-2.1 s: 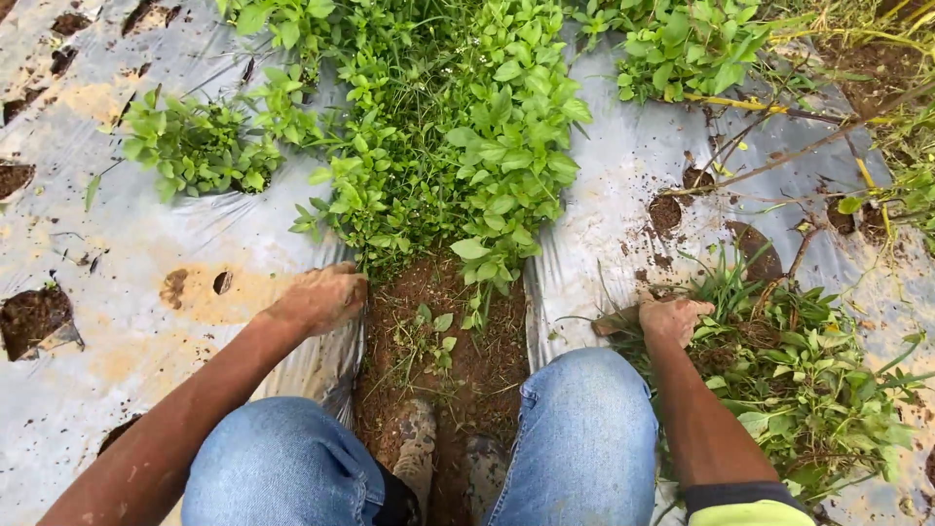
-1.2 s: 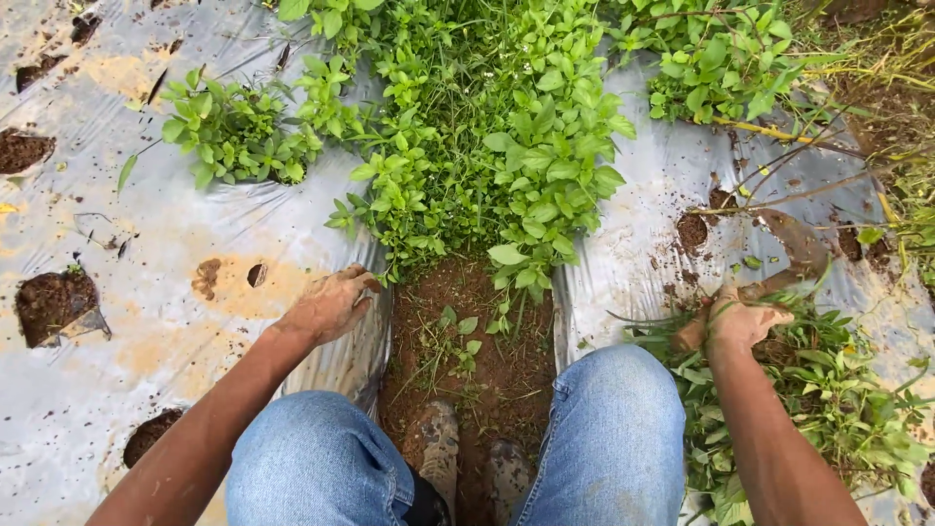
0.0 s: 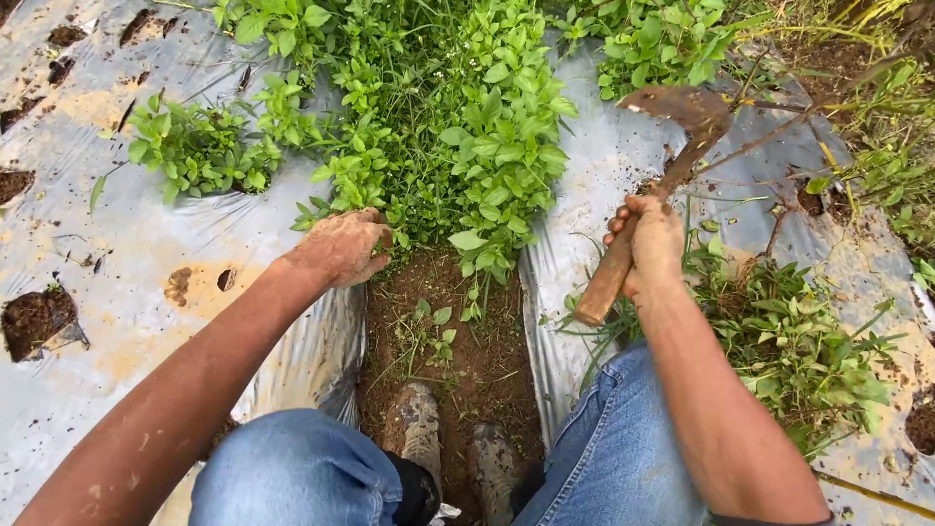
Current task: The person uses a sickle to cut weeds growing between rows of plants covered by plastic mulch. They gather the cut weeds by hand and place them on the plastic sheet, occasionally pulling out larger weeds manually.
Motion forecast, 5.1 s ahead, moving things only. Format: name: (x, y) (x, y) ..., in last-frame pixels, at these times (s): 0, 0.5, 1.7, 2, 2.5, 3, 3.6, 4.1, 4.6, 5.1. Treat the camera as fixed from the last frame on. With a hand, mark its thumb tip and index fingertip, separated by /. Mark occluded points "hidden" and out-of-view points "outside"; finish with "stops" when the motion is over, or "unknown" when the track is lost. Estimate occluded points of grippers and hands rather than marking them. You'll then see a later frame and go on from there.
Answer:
sickle with wooden handle: (665, 187) (622, 199) (634, 320) (643, 320) (625, 317) (510, 284) (513, 307) (505, 301) (510, 294) (499, 311)
left hand: (395, 255)/(389, 244) (507, 296)/(519, 276) (470, 214)/(472, 234) (423, 183)/(429, 200) (519, 261)/(525, 234) (476, 261)/(490, 245) (470, 257)/(486, 243) (466, 247)/(474, 241) (462, 258)/(460, 256) (474, 273)/(459, 274)
right hand: (636, 195)/(639, 202) (607, 193)/(606, 193) (612, 349)/(623, 341) (623, 349)/(633, 339) (604, 336)/(619, 337) (496, 292)/(516, 291) (496, 318)/(499, 313) (490, 316)/(503, 315) (482, 309)/(486, 316) (487, 320)/(490, 327)

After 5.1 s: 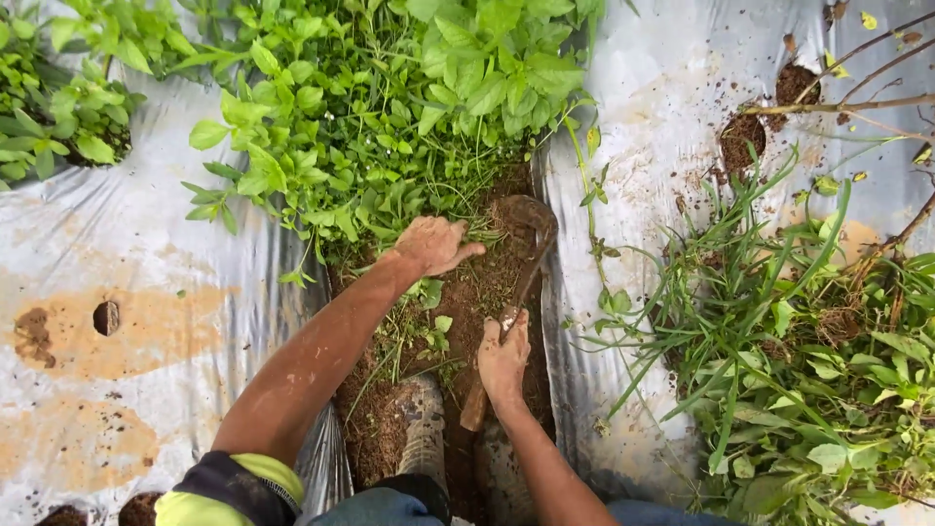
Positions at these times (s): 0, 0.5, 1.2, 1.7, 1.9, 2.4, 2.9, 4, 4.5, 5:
sickle with wooden handle: (513, 310) (507, 314) (501, 328) (471, 294) (444, 266) (453, 265) (448, 284) (484, 247) (446, 283) (462, 281)
bunch of cut weeds: (409, 226) (402, 217) (367, 222) (339, 255) (318, 260) (314, 247) (322, 262) (340, 274) (354, 283) (360, 271)
left hand: (478, 251)/(457, 241) (478, 236)/(462, 251) (399, 203)/(384, 219) (406, 253)/(391, 255) (371, 267)/(365, 266) (372, 271)/(376, 263) (368, 284)/(381, 278) (381, 307)/(397, 296) (401, 307)/(412, 285) (377, 304)/(375, 311)
right hand: (499, 328)/(501, 328) (491, 333)/(492, 331) (475, 347)/(484, 339) (444, 305)/(443, 312) (431, 276)/(424, 276) (434, 274)/(442, 282) (426, 292)/(439, 295) (447, 270)/(456, 270) (441, 292)/(443, 289) (449, 303)/(458, 296)

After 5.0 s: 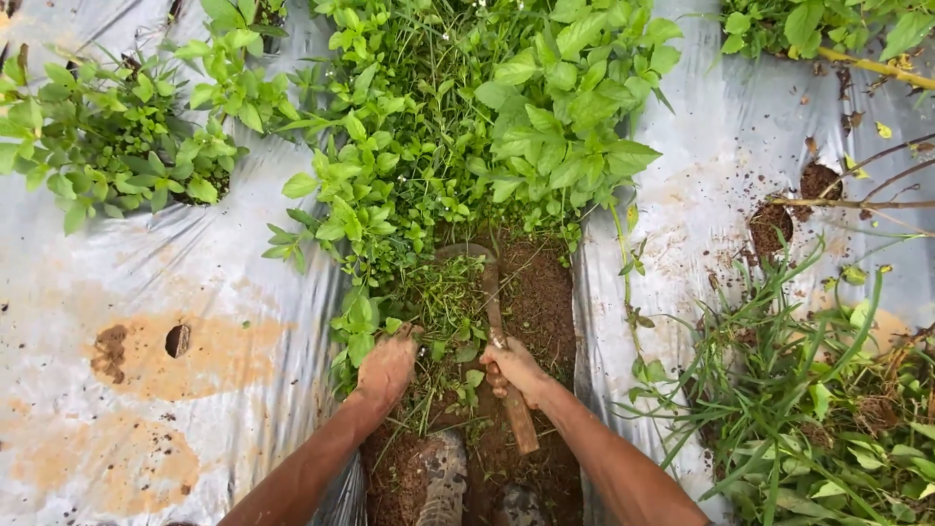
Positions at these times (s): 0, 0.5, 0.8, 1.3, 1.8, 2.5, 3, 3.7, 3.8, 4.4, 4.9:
sickle with wooden handle: (497, 336) (498, 315) (472, 353) (488, 332) (511, 342) (509, 351) (508, 312) (485, 354) (510, 330) (480, 388) (502, 350)
bunch of cut weeds: (394, 319) (392, 321) (386, 328) (393, 328) (397, 329) (398, 322) (388, 333) (393, 335) stops
left hand: (407, 352)/(404, 359) (405, 364)/(408, 364) (408, 366)/(416, 357) (408, 364)/(417, 355) (407, 370)/(411, 368) (414, 359)/(409, 363) (409, 367)/(414, 360) (410, 370)/(415, 359) (409, 372)/(416, 360) (388, 375)/(411, 344) (410, 375)/(415, 355)
right hand: (483, 357)/(492, 351) (481, 341)/(491, 337) (470, 377)/(477, 368) (473, 353)/(481, 349) (490, 354)/(503, 354) (481, 368)/(491, 368) (475, 330)/(487, 331) (472, 380)/(483, 375) (483, 349)/(495, 347) (463, 404)/(468, 404) (479, 374)/(489, 371)

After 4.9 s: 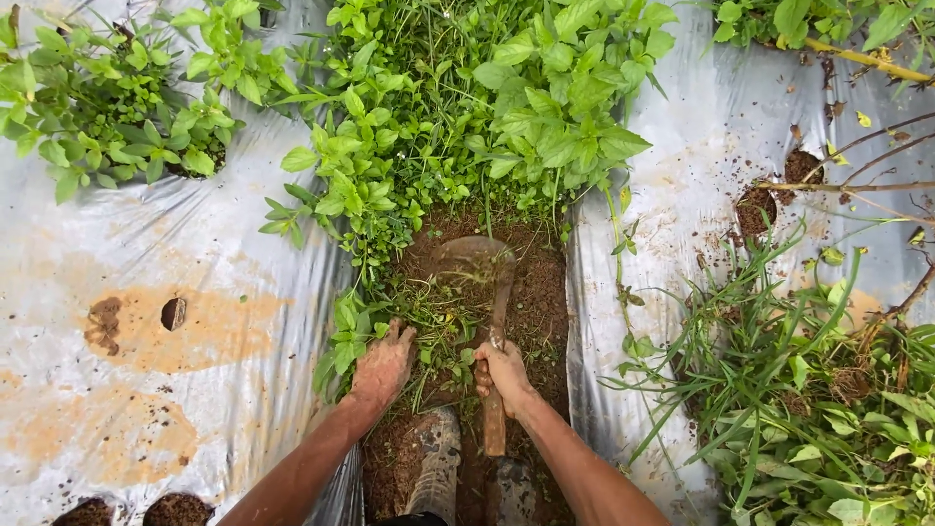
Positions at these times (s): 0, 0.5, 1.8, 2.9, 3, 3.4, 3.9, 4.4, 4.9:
sickle with wooden handle: (497, 333) (485, 363) (613, 409) (576, 402) (568, 412) (549, 410) (556, 442) (548, 427) (550, 417)
bunch of cut weeds: (389, 324) (399, 322) (420, 285) (439, 354) stops
left hand: (405, 360)/(410, 340) (392, 349)/(410, 310) (508, 364)/(453, 260) (486, 309)/(474, 246) (491, 311)/(500, 233) (485, 344)/(507, 272) (458, 264)/(437, 217) (444, 260)/(426, 253) (431, 252)/(409, 248)
right hand: (475, 357)/(484, 354) (467, 384)/(472, 389) (585, 438)/(576, 413) (569, 431)/(573, 447) (558, 442)/(558, 451) (533, 443)/(528, 443) (537, 468)/(539, 481) (540, 473)/(536, 454) (535, 469)/(530, 415)

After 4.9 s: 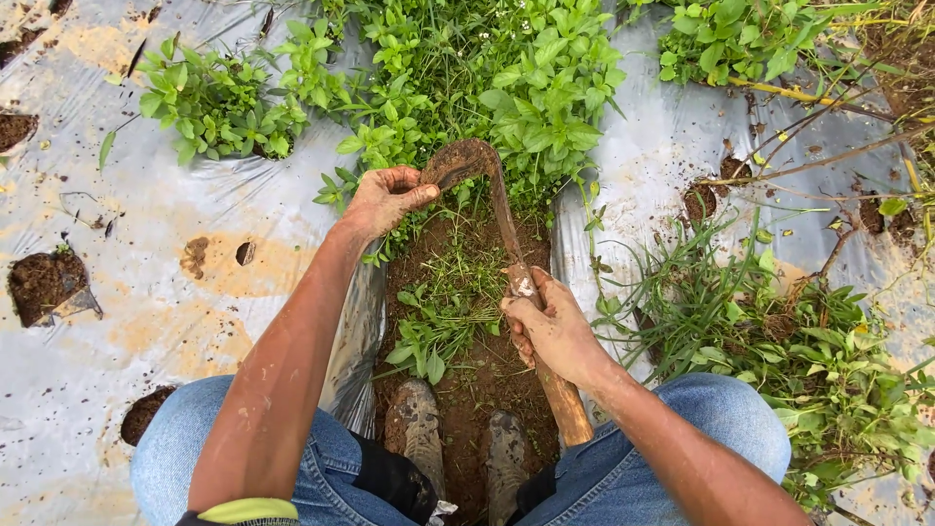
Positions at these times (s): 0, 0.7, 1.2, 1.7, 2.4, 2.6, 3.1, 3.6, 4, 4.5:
sickle with wooden handle: (520, 278) (561, 209) (493, 256) (487, 241) (480, 250) (488, 230) (492, 243) (501, 249) (488, 268) (479, 244)
left hand: (443, 190)/(428, 189) (440, 260)/(432, 249) (451, 228)/(460, 208) (423, 217)/(423, 219) (421, 242)/(418, 247) (422, 260)/(424, 262) (429, 280)/(426, 269) (438, 297)/(432, 281) (443, 300)/(434, 289) (411, 257)/(392, 232)
right hand: (509, 305)/(508, 285) (547, 238)/(545, 242) (482, 262)/(479, 268) (478, 248)/(478, 253) (474, 257)/(474, 264) (475, 242)/(476, 248) (484, 251)/(486, 255) (490, 258)/(491, 265) (485, 269)/(488, 274) (471, 251)/(474, 259)

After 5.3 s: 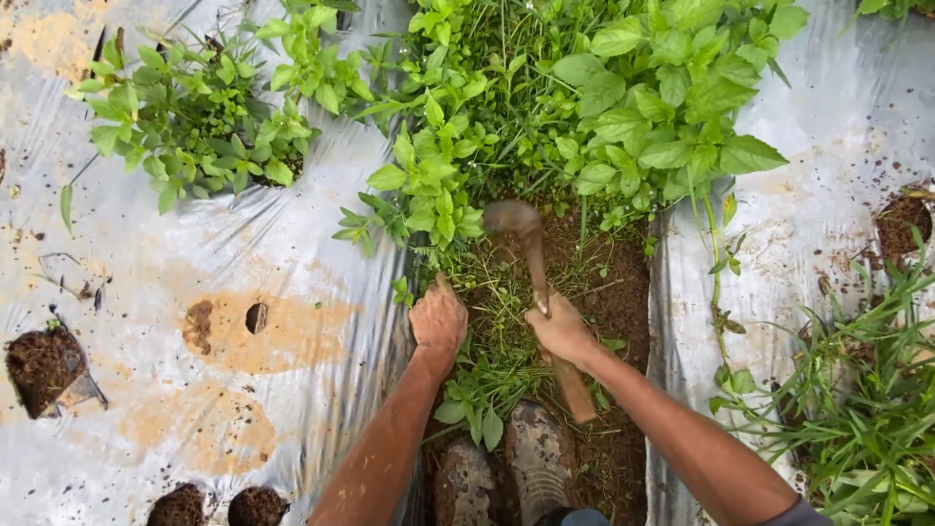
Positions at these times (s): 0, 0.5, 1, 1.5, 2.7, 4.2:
sickle with wooden handle: (542, 300) (549, 317) (556, 315) (579, 320) (536, 266) (542, 246)
bunch of cut weeds: (489, 373) (489, 373) (501, 353) stops
left hand: (447, 305)/(439, 282) (458, 319)/(445, 298) (513, 353)/(500, 332) (484, 331)/(465, 286) (442, 229)/(440, 226) (441, 258)/(436, 252)
right hand: (533, 311)/(535, 317) (541, 331)/(546, 337) (543, 335)/(548, 346) (567, 338)/(570, 345) (529, 276)/(529, 282) (528, 268)/(529, 272)

